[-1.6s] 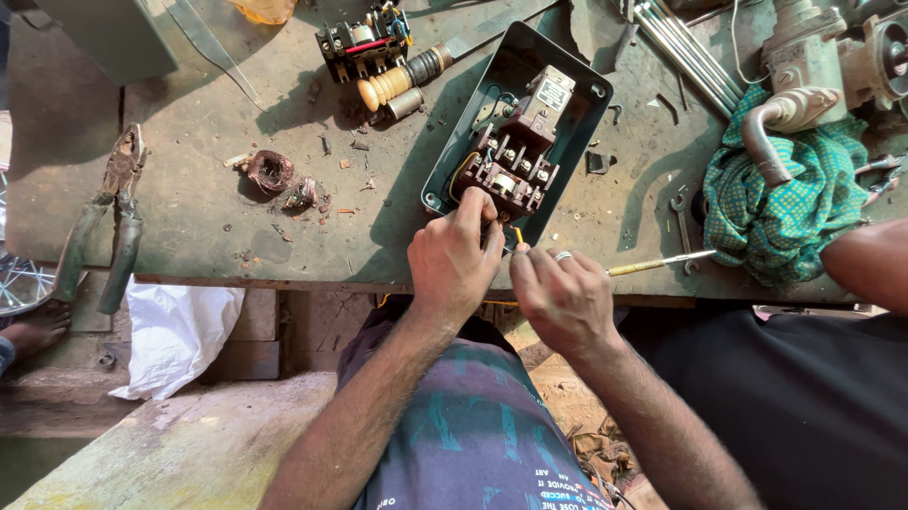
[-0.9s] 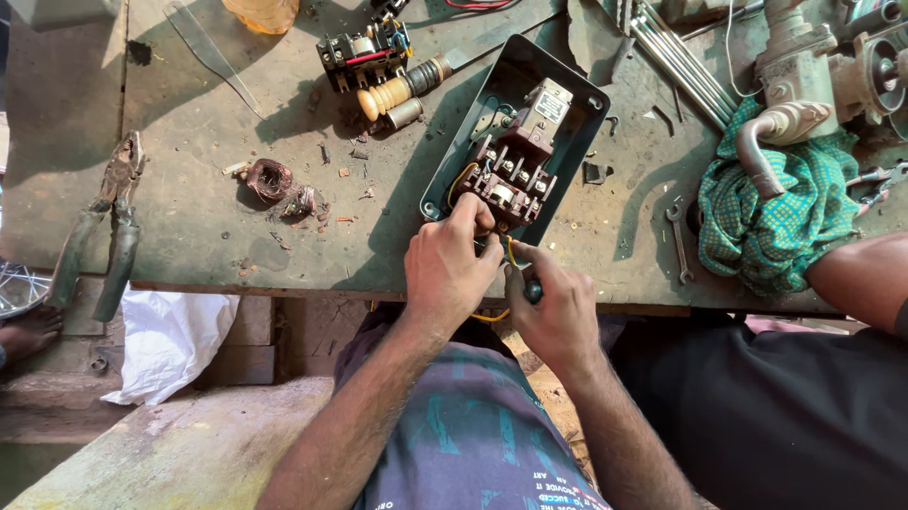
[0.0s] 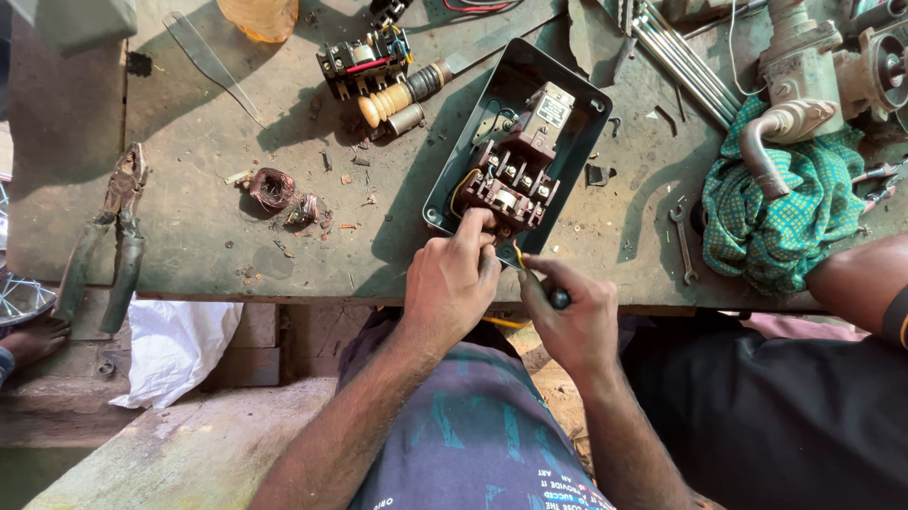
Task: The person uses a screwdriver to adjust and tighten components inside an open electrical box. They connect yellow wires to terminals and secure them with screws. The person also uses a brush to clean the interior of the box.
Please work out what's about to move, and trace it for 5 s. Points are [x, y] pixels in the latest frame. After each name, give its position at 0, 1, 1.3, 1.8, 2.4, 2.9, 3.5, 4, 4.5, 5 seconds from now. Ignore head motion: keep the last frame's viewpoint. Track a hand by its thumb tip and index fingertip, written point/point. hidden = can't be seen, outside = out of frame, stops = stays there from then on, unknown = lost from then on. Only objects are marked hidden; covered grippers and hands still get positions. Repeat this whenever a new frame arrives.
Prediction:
yellow-shafted screwdriver with green handle: [558, 299] [607, 317] [589, 308] [551, 316] [570, 317] [687, 321] [620, 299] [572, 369] [575, 389] [578, 311]
yellow wire: [502, 322] [495, 319] [498, 318] [502, 321] [474, 237] [486, 305] [470, 237] [476, 306] [470, 291] [496, 332]
left hand: [491, 249]/[488, 220] [499, 253]/[497, 222] [496, 255]/[501, 223] [499, 256]/[498, 218] [506, 250]/[495, 262] [501, 251]/[487, 261] [502, 263]/[488, 271] [500, 322]/[498, 317] [512, 348]/[516, 339] [499, 296]/[484, 241]
right hand: [526, 275]/[525, 256] [527, 293]/[525, 257] [520, 282]/[521, 250] [533, 282]/[534, 263] [538, 289]/[547, 274] [710, 339]/[720, 323] [559, 281]/[563, 255] [531, 348]/[526, 321] [515, 363]/[526, 342] [542, 282]/[545, 265]

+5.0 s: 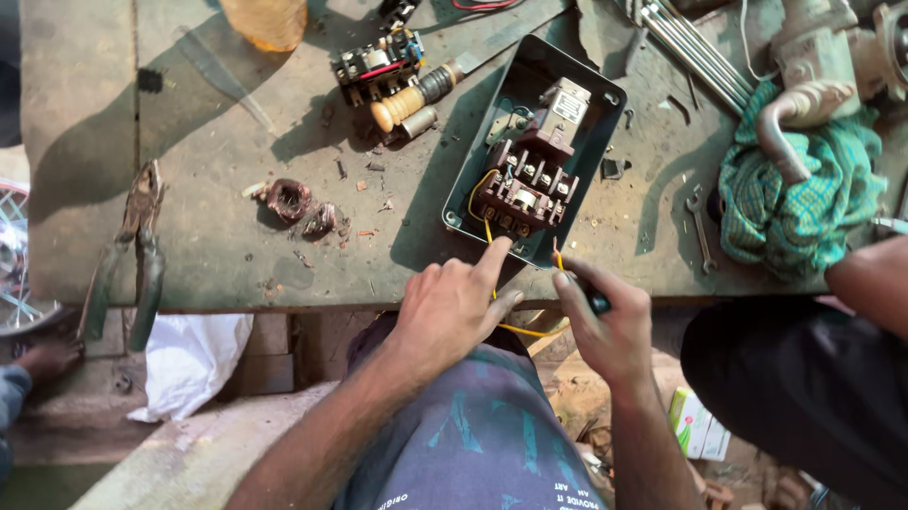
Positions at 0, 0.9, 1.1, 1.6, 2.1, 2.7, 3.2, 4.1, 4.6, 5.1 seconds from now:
yellow-shafted screwdriver with green handle: [597, 303] [575, 307] [574, 308] [572, 307] [566, 311] [564, 313] [563, 331] [562, 324] [562, 350] [571, 329]
yellow wire: [516, 329] [523, 343] [523, 344] [521, 346] [523, 350] [523, 351] [522, 300] [516, 350] [518, 358] [517, 345]
left hand: [518, 293]/[499, 239] [521, 308]/[504, 276] [521, 309]/[507, 268] [526, 312]/[504, 260] [535, 317]/[504, 270] [539, 324]/[508, 255] [543, 335]/[513, 255] [550, 306]/[526, 282] [554, 304]/[516, 270] [537, 303]/[508, 248]
right hand: [559, 276]/[561, 259] [537, 296]/[522, 267] [535, 297]/[519, 267] [534, 294]/[520, 264] [531, 294]/[519, 264] [530, 295]/[520, 262] [531, 297]/[525, 259] [533, 298]/[523, 260] [535, 303]/[525, 258] [540, 299]/[543, 251]

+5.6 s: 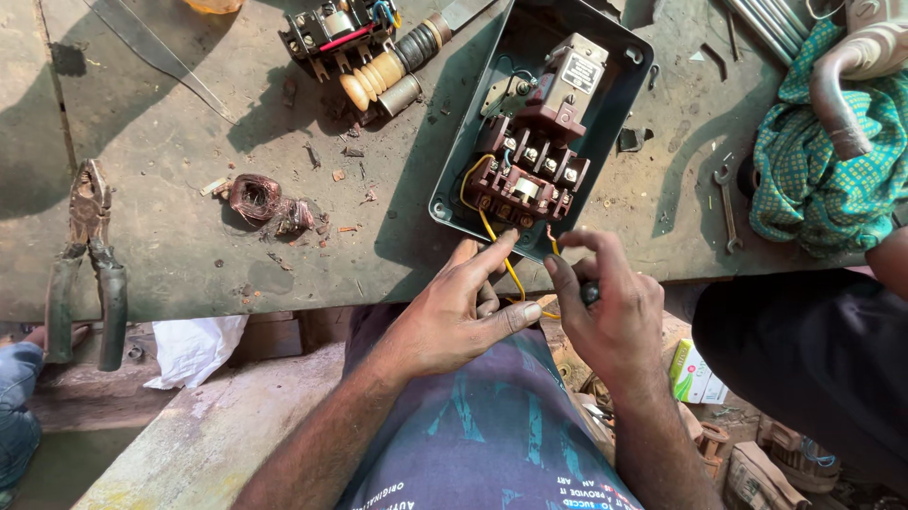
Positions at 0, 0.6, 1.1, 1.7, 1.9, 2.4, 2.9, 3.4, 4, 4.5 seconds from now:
yellow-shafted screwdriver with green handle: [589, 293] [577, 293] [560, 291] [554, 285] [559, 283] [572, 270] [601, 259] [595, 252] [590, 258] [571, 267]
yellow wire: [525, 299] [526, 298] [525, 300] [520, 319] [515, 322] [525, 322] [543, 304] stops
left hand: [538, 315]/[509, 231] [541, 315]/[510, 231] [539, 318]/[510, 231] [531, 297]/[501, 223] [522, 285]/[502, 239] [510, 257]/[497, 237] [518, 248]/[501, 240] [513, 241]/[497, 240] [514, 243]/[503, 242] [509, 231]/[499, 227]
right hand: [549, 262]/[562, 245] [543, 261]/[545, 247] [541, 255]/[551, 246] [531, 253]/[545, 250] [531, 247]/[545, 244] [528, 254]/[531, 240] [548, 251]/[559, 229] [546, 251]/[556, 229] [546, 257]/[550, 233] [541, 258]/[540, 243]

